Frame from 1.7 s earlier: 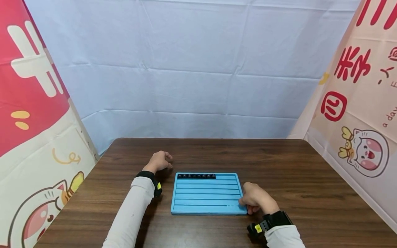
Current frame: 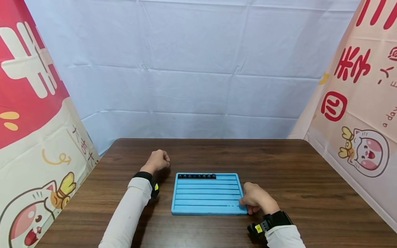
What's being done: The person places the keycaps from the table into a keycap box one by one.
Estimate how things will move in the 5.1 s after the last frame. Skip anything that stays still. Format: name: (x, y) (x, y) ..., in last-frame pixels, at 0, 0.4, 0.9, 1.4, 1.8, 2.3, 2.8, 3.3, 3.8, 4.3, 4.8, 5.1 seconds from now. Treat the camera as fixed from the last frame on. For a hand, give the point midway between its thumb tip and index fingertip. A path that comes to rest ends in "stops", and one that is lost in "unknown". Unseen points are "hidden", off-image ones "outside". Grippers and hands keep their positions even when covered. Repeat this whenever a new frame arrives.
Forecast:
small black keycap: (170, 162) (170, 157) (173, 160) (174, 163) (175, 161) (173, 161) (176, 163) (179, 164) (183, 165) (188, 165) (192, 167) (195, 167)
left hand: (173, 163) (175, 159) (179, 162) (181, 160) (182, 163) (179, 162) (182, 164) (185, 164) (189, 167) (194, 166) (198, 168) (200, 168)

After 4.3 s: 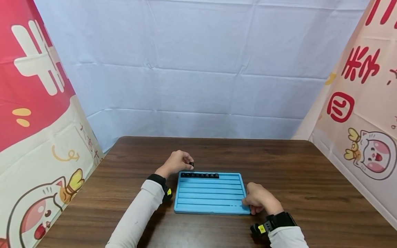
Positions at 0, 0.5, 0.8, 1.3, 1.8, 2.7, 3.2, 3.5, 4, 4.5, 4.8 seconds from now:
small black keycap: (192, 164) (196, 166) (198, 166) (205, 167) (209, 169) (216, 171) (220, 172) (222, 174) stops
left hand: (197, 165) (201, 167) (204, 167) (209, 168) (214, 170) (221, 173) (225, 174) stops

